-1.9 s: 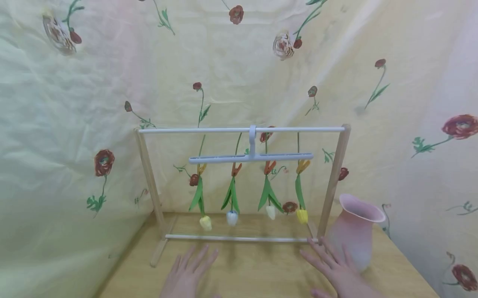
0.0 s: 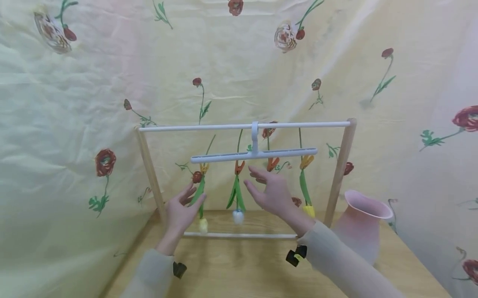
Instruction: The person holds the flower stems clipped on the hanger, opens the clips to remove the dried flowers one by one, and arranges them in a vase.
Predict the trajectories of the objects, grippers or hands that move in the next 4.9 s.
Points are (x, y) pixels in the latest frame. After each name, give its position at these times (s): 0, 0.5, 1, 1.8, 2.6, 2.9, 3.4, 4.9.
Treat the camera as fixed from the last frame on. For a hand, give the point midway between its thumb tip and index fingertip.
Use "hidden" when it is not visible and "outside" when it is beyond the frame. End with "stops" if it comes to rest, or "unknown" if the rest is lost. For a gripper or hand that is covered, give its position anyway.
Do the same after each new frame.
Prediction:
pale yellow tulip: (200, 194) (202, 193) (201, 193) (202, 195) (203, 195) (200, 207) (194, 244) (254, 248)
left hand: (207, 188) (211, 188) (212, 188) (213, 190) (213, 193) (211, 205) (206, 246) (264, 250)
right hand: (254, 175) (230, 175) (218, 170) (209, 167) (210, 164) (208, 164) (204, 171) (270, 254)

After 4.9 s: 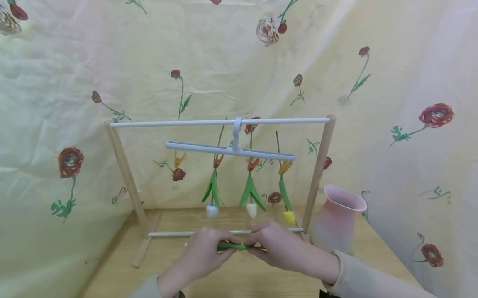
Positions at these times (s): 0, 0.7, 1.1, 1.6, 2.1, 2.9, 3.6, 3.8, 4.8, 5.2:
pale yellow tulip: (238, 247) (278, 206) (327, 148) (369, 129) (356, 151) (343, 171) (331, 186) stops
left hand: (247, 248) (218, 192) (217, 180) (223, 179) (225, 179) stops
right hand: (254, 251) (303, 213) (346, 166) (371, 142) (362, 160) (348, 184) (353, 172) (344, 164) (260, 171) (242, 174)

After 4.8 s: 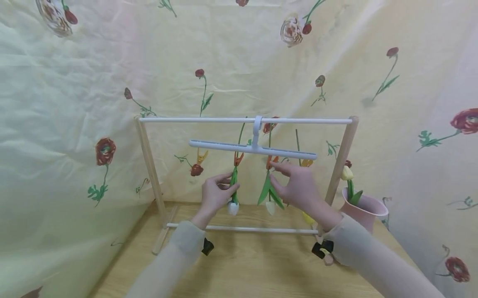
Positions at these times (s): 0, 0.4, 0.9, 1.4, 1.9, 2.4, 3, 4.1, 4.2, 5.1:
bluish white tulip: (235, 183) (234, 183) (233, 183) (235, 184) (236, 183) (235, 184) (234, 185) (203, 261) (209, 266) (237, 260)
left hand: (244, 179) (244, 179) (243, 179) (244, 179) (246, 180) (246, 181) (244, 182) (215, 263) (218, 268) (243, 262)
right hand: (278, 170) (260, 172) (248, 171) (244, 165) (243, 162) (242, 159) (241, 161) (236, 164) stops

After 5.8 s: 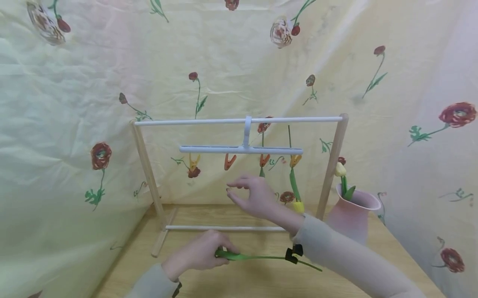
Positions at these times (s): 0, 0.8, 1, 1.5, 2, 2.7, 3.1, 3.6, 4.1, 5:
bluish white tulip: (236, 257) (239, 253) (238, 252) (238, 249) (240, 248) (241, 244) (249, 231) (256, 220) (262, 197) (285, 171)
left hand: (242, 259) (244, 255) (244, 255) (243, 252) (244, 250) (246, 247) (238, 233) (233, 229) (234, 217) (243, 206)
right hand: (235, 190) (255, 212) (258, 222) (259, 245) (262, 250) (265, 246) (275, 234) (281, 224) (289, 206) (308, 185)

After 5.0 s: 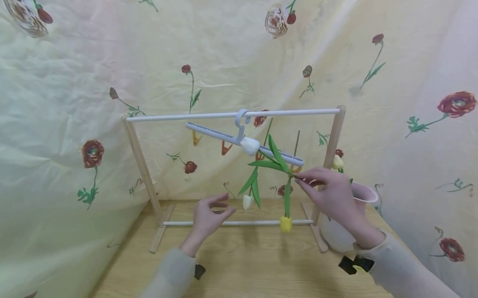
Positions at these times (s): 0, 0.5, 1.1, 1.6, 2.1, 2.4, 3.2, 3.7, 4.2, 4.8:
bluish white tulip: (282, 166) (294, 156) (317, 141) (352, 132) (365, 128) (362, 134) (359, 147) (353, 153) (349, 162) (341, 181)
left hand: (240, 202) (246, 199) (250, 197) (251, 196) (255, 195) (256, 195) (255, 193) (261, 180) stops
right hand: (304, 180) (316, 170) (335, 158) (361, 146) (373, 141) (375, 147) (369, 161) (363, 170) (363, 175) (368, 160)

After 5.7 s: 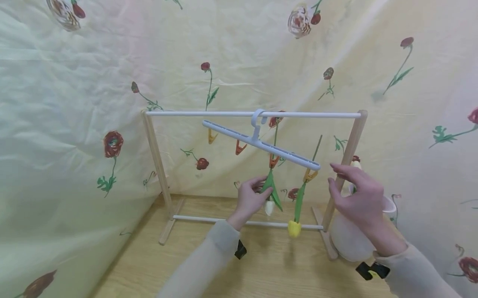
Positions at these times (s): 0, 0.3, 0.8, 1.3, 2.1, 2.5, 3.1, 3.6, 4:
cream white tulip: (270, 185) (271, 186) (274, 185) (275, 186) (276, 188) (275, 189) (258, 204) (239, 220) (234, 229)
left hand: (279, 183) (280, 183) (282, 184) (284, 184) (286, 186) (283, 187) (267, 205) (250, 221) (242, 232)
right hand: (340, 172) (327, 176) (302, 176) (289, 168) (284, 160) (282, 160) (283, 161) (284, 162) (286, 165)

